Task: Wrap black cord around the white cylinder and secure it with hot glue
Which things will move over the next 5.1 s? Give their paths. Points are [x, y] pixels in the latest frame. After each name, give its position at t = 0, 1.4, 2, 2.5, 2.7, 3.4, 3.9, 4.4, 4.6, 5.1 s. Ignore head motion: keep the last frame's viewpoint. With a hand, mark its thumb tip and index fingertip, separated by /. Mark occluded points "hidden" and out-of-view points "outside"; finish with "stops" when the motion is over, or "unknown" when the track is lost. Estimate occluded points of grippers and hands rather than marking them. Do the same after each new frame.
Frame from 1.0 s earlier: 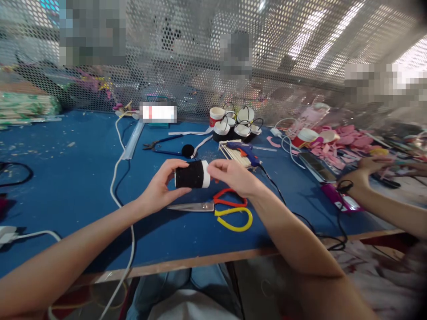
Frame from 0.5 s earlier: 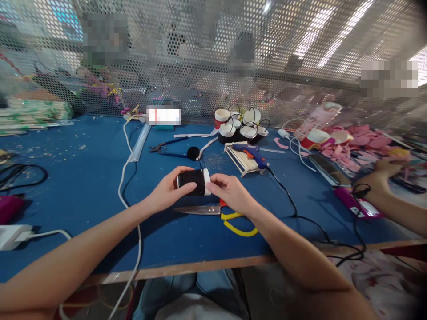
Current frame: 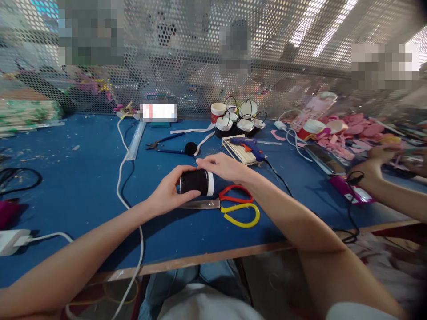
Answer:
white cup wrapped in black cord: [197, 183] [195, 181] [191, 174] [190, 176] [190, 176] [189, 175] [189, 176] [190, 178] stops
blue hot glue gun: [249, 147] [251, 135] [234, 166] [233, 172] [231, 174] [231, 179] [231, 180] [231, 176] [231, 174] [233, 173]
left hand: [199, 191]/[196, 170] [197, 191]/[196, 169] [192, 185]/[193, 164] [192, 185]/[191, 166] [192, 184]/[190, 165] [192, 182]/[189, 165] [192, 183]/[189, 165] [193, 187]/[191, 167] [192, 188]/[194, 168] [192, 189]/[195, 169]
right hand: [197, 162]/[204, 173] [251, 148]/[256, 139] [229, 176]/[235, 183] [229, 182]/[229, 182] [230, 183]/[229, 183] [231, 187]/[231, 187] [231, 187]/[231, 186] [232, 184]/[231, 183] [233, 181]/[231, 180] [235, 178]/[231, 180]

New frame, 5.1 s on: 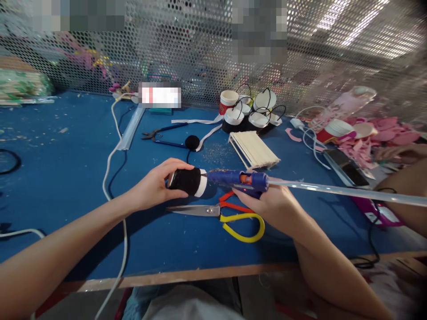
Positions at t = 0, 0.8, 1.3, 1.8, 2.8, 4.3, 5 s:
blue hot glue gun: [240, 180] [243, 178] [242, 186] [239, 191] [242, 172] [265, 148] [265, 148]
left hand: [188, 193]/[194, 169] [189, 194]/[195, 170] [190, 189]/[189, 164] [190, 186]/[187, 163] [190, 196]/[196, 170] [191, 196]/[192, 158] [195, 193]/[195, 171]
right hand: [241, 186]/[236, 187] [242, 184]/[237, 185] [242, 193]/[234, 192] [237, 199]/[235, 199] [236, 182]/[239, 183] [202, 174]/[205, 178] [215, 162]/[212, 156]

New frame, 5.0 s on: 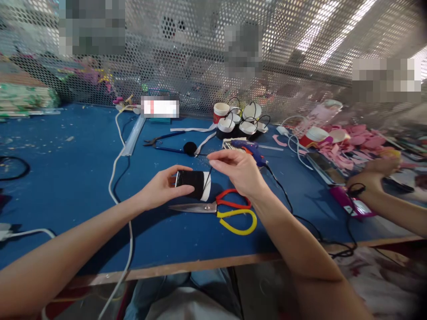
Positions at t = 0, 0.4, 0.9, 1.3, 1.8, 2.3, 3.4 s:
white cup wrapped in black cord: [193, 185] [197, 186] [198, 188] [200, 188] [192, 174] [187, 178] [191, 189]
left hand: [195, 189]/[194, 172] [195, 198]/[195, 173] [195, 200]/[198, 173] [194, 203]/[200, 177] [193, 188]/[188, 161] [192, 188]/[190, 162] [180, 171]/[176, 180]
right hand: [211, 162]/[209, 157] [207, 165]/[204, 161] [206, 167]/[204, 164] [204, 168]/[203, 164] [207, 166]/[207, 176] [201, 183]/[201, 187] [204, 190]/[209, 195]

